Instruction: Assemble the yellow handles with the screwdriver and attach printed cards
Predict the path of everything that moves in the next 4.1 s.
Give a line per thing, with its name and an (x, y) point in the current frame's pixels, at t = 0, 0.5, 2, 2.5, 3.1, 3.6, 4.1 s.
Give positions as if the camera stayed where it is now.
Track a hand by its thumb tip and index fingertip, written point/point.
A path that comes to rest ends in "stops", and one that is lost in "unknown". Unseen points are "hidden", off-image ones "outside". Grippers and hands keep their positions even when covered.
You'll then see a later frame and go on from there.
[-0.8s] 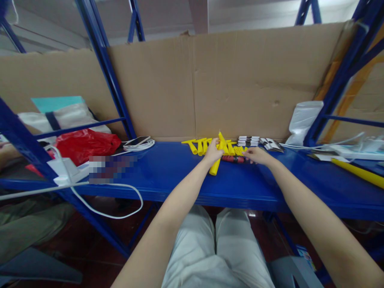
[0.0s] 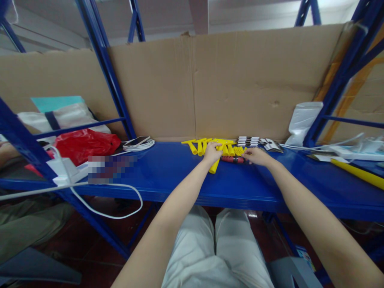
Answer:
black and white printed card: (271, 145) (271, 145) hidden (271, 144) (269, 127) (227, 136) (227, 138)
left hand: (220, 152)/(223, 145) (222, 153)/(218, 146) (221, 154)/(220, 148) (221, 154)/(220, 148) (220, 153)/(219, 148) (211, 139)/(216, 139) (216, 146)/(218, 139)

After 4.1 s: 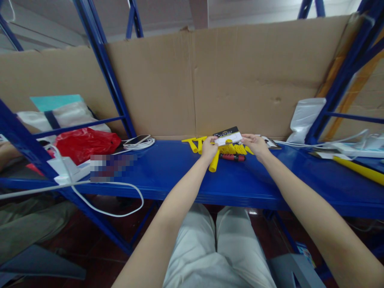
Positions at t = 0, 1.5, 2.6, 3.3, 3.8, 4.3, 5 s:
yellow scraper handle: (215, 158) (217, 157) (219, 152) (200, 147) (212, 147) (220, 148) (235, 159)
black and white printed card: (227, 136) (235, 132) (239, 129) (233, 136) (226, 142) (224, 144) (227, 137)
left hand: (217, 144)/(219, 137) (222, 149)/(222, 149) (220, 140)/(217, 141) (191, 139)/(191, 140) (203, 137)/(204, 138) (210, 136)/(212, 136) (215, 135)/(221, 138)
right hand: (238, 140)/(239, 136) (243, 138)/(246, 139) (246, 136)/(249, 137) (241, 137)/(246, 139) (235, 143)/(239, 145) (233, 144)/(238, 145) (235, 140)/(240, 143)

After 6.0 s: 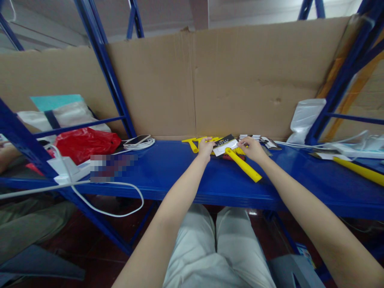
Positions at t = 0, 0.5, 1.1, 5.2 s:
right hand: (237, 143)/(237, 146) (236, 146)/(235, 149) (227, 158)/(223, 150) unknown

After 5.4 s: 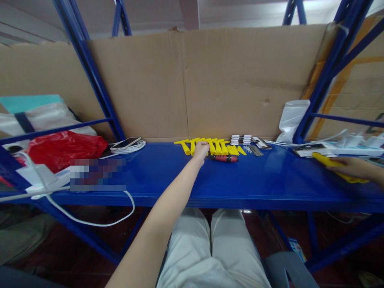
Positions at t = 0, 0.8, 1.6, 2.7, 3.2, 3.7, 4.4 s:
yellow scraper handle: (185, 147) (184, 145) (185, 146) (218, 143) (224, 147) (218, 148) (208, 152)
left hand: (210, 147)/(209, 143) (197, 149)/(193, 145) (187, 148)/(186, 143) (208, 142)/(212, 138) (218, 152)/(219, 146) (217, 151)/(217, 146) (215, 151)/(215, 148)
right hand: (324, 164)/(325, 163) (236, 144)/(233, 145) (238, 150)/(235, 152) (239, 148)/(238, 141) (240, 146)/(238, 140) (232, 147)/(229, 139) (225, 154)/(219, 143)

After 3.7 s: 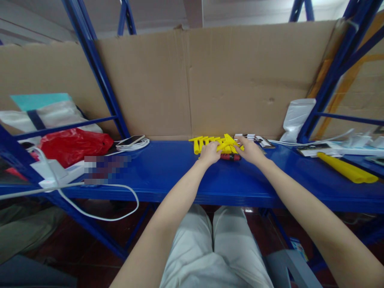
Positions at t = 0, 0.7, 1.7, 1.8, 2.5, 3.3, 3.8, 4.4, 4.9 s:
yellow scraper handle: (221, 146) (211, 150) stops
metal scraper blade: hidden hidden (258, 149) (258, 149) (259, 149) (259, 147) (260, 144) (237, 139) (228, 145)
right hand: (235, 145)/(232, 137) (228, 152)/(222, 142) (255, 148)/(264, 148) (257, 149)/(266, 148) (262, 152)/(270, 149) (262, 150)/(264, 150) (266, 146)/(267, 144) (246, 140)/(249, 138) (238, 144)/(240, 142)

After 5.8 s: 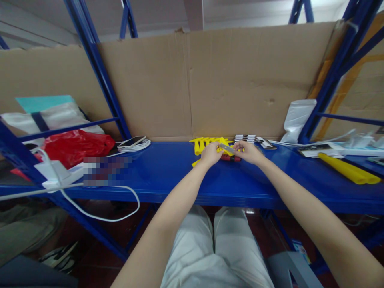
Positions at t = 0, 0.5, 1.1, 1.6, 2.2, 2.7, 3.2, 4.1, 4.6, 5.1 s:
metal scraper blade: (227, 149) (230, 142) (230, 146) (231, 144) (232, 145) (232, 144) (233, 145) (234, 149) stops
left hand: (222, 151)/(221, 146) (221, 151)/(220, 146) (226, 152)/(226, 149) (226, 151)/(225, 146) (226, 150)/(225, 147) (225, 150)/(226, 146) (225, 151)/(232, 145) (226, 152)/(232, 147) stops
right hand: (234, 151)/(234, 149) (232, 144)/(236, 142) (229, 148)/(234, 148) (231, 146)/(236, 150) (232, 147)/(235, 151) (231, 147)/(236, 150) (233, 145)/(237, 148) (246, 146)/(244, 150) (246, 151)/(249, 151) (250, 150)/(251, 149)

